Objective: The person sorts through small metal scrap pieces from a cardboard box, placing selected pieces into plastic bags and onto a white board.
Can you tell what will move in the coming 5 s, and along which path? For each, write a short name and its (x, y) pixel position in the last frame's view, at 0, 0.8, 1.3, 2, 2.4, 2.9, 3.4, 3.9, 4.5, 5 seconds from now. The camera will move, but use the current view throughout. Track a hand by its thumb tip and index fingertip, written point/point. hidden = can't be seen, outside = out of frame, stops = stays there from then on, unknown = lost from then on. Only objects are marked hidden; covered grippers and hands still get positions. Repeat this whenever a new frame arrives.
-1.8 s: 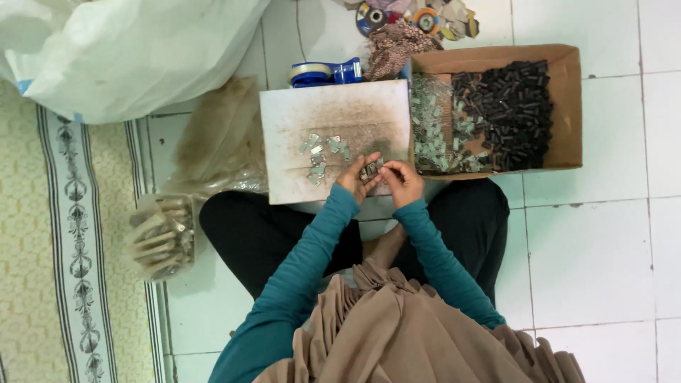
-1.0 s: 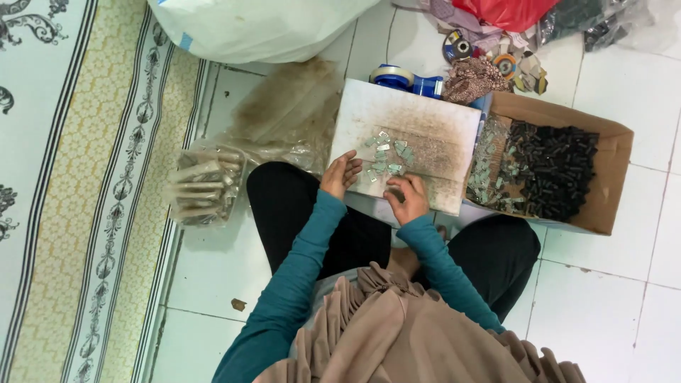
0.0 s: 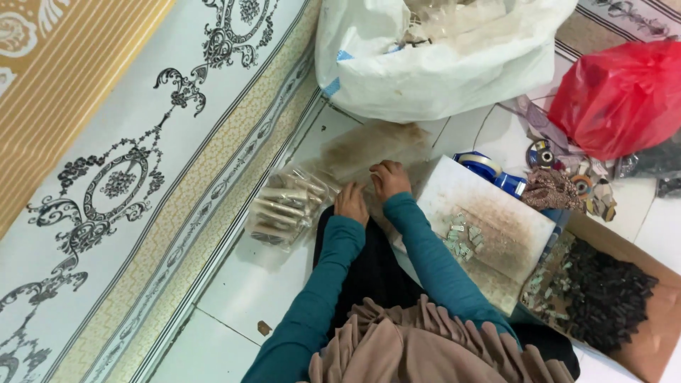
clear plastic bag: hidden (371, 181) (385, 196) (453, 175) (514, 223) (419, 253) (397, 254) (406, 245) (445, 247) (468, 244)
left hand: (360, 195)/(363, 184) (353, 185)/(352, 168) (350, 190)/(345, 170) (376, 208)/(379, 197) (428, 251)/(427, 244) (410, 273)/(400, 271) (403, 286)/(391, 283) (400, 254)/(392, 248) (433, 245)/(450, 230) (450, 236)/(466, 222)
right hand: (373, 174)/(372, 169) (363, 167)/(363, 165) (405, 196)/(410, 192) (515, 204)/(502, 200) (587, 240)/(575, 233) (454, 261)/(479, 249) (403, 271)/(409, 261) (456, 255)/(458, 243) (463, 236)/(467, 236) (485, 249)/(501, 236)

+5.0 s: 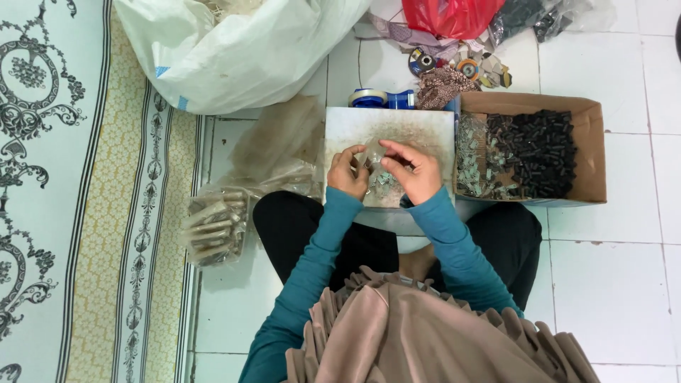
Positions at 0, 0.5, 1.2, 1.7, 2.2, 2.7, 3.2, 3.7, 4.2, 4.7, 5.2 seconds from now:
clear plastic bag: (370, 165) (351, 155) (375, 158) (362, 154) (360, 161) (357, 154) (365, 156) (355, 155) (374, 159) (378, 160) (345, 152)
left hand: (359, 167)/(364, 148) (339, 163)/(339, 135) (356, 164)/(361, 142) (348, 162)/(351, 136) (341, 161)/(344, 138) (346, 162)/(348, 140) (343, 155)/(345, 131) (343, 158)/(345, 134) (358, 164)/(365, 141) (364, 161)/(370, 140) (331, 155)/(334, 130)
right hand: (379, 161)/(384, 142) (384, 165)/(386, 155) (397, 151)/(402, 143) (384, 155)/(363, 152) (400, 159)/(402, 149) (391, 179)/(396, 177) (375, 138)/(379, 129) (368, 182)/(367, 173) (398, 163)/(403, 159) (383, 150)/(389, 140) (386, 182)/(398, 167)

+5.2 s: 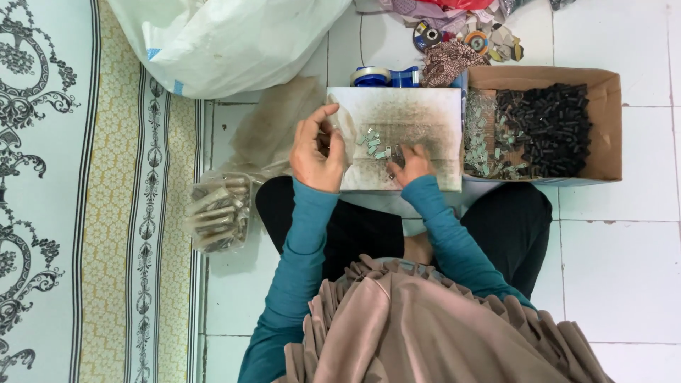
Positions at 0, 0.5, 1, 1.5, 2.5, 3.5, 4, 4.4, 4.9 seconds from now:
clear plastic bag: (345, 130) (362, 134) (392, 139) (392, 138) (357, 136) (368, 133) (340, 134) (331, 131) (351, 133)
bunch of small metal pieces: (376, 146) (376, 146) (417, 148) (404, 153) (369, 130) (369, 130) (369, 130) (379, 142) (383, 147)
left hand: (330, 133)/(333, 107) (348, 141)/(351, 113) (378, 145)/(383, 121) (380, 142)/(385, 117) (341, 141)/(344, 114) (353, 139)/(355, 112) (315, 134)/(312, 106) (319, 135)/(317, 107) (341, 137)/(342, 109)
right hand: (390, 163)/(402, 146) (408, 151)/(407, 149) (417, 134)/(423, 126) (402, 131)/(405, 120) (376, 149)/(375, 144) (375, 120)/(376, 108) (365, 120)/(362, 104) (363, 154)/(356, 144) (392, 162)/(389, 156)

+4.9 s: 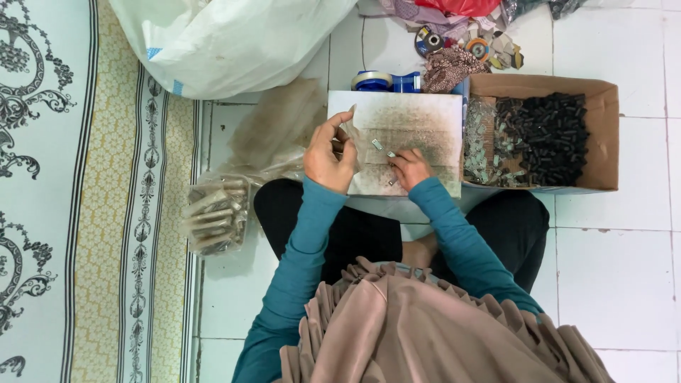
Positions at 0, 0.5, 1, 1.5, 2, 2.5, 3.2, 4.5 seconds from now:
clear plastic bag: (355, 138) (374, 141) (381, 142) (368, 151) (375, 155) (369, 145) (385, 153) (379, 145)
bunch of small metal pieces: (385, 152) (405, 161) (418, 168) (381, 147) (394, 160) hidden hidden hidden
left hand: (345, 142)/(347, 115) (362, 145)/(366, 119) (364, 145)/(370, 120) (353, 153)/(358, 127) (359, 156)/(364, 131) (361, 150)/(363, 122) (373, 151)/(376, 123) (369, 142)/(373, 110)
right hand: (392, 166)/(389, 160) (405, 150)/(409, 142) (388, 128)/(389, 121) (379, 147)/(382, 140) (394, 150)/(397, 147) (391, 162)/(395, 159) (387, 136)/(392, 125) (408, 170)/(410, 163)

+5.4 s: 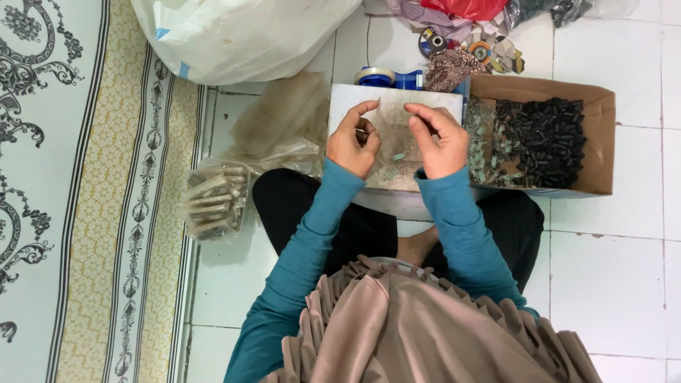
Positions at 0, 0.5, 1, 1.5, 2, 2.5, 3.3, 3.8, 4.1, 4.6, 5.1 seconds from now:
clear plastic bag: (385, 133) (378, 136) (382, 138) (389, 134) (378, 134) (385, 129) (398, 112) (387, 152) (380, 166) (387, 167) (391, 171)
bunch of small metal pieces: hidden hidden hidden hidden hidden hidden (364, 141) (381, 114) (383, 121) (383, 127) (379, 128)
left hand: (372, 135)/(374, 105) (366, 133)/(370, 105) (371, 137)/(377, 106) (375, 134)/(376, 101) (363, 129)/(360, 96) (332, 123)/(328, 105) (327, 145)/(329, 129) (336, 160)/(335, 142) (356, 171)/(361, 148) (368, 186)/(374, 162) (373, 190)/(377, 170)
right hand: (412, 116)/(408, 102) (391, 172)/(397, 153) (391, 169)/(398, 166) (394, 135)/(406, 133) (367, 169)/(393, 111) (385, 126)/(384, 116) (393, 124)/(393, 121) (409, 163)/(390, 154) (412, 153)/(408, 132) (386, 138)/(393, 121) (382, 139)/(384, 126)

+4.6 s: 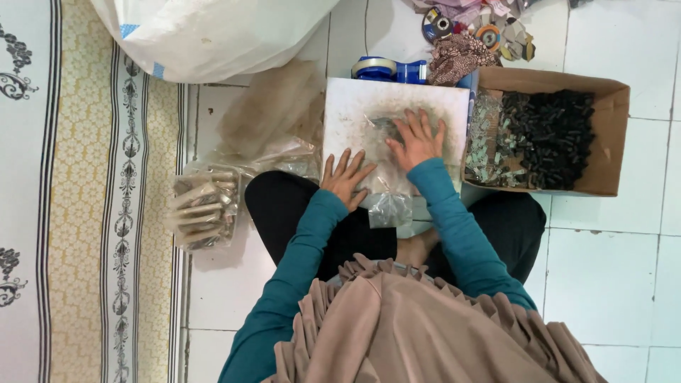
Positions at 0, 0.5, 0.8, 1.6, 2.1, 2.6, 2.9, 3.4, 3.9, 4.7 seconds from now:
clear plastic bag: (388, 170) (392, 173) (390, 174) (392, 174) (396, 172) (392, 170) (393, 160) stops
left hand: (368, 189)/(375, 164) (373, 193)/(378, 172) (370, 190)/(373, 173) (376, 185)/(387, 177) (375, 189)/(387, 177) (385, 197)/(393, 189) (385, 185)/(386, 181) (370, 181)/(369, 156) (397, 194)/(399, 162) (384, 184)/(386, 178)
right hand: (388, 138)/(395, 119) (384, 138)/(385, 123) (410, 144)/(394, 128) (408, 180)/(418, 162) (420, 183)/(417, 173) (420, 201)/(403, 184) (413, 185)/(413, 184) (408, 172)/(420, 155) (403, 167)/(403, 152) (396, 188)/(397, 164)

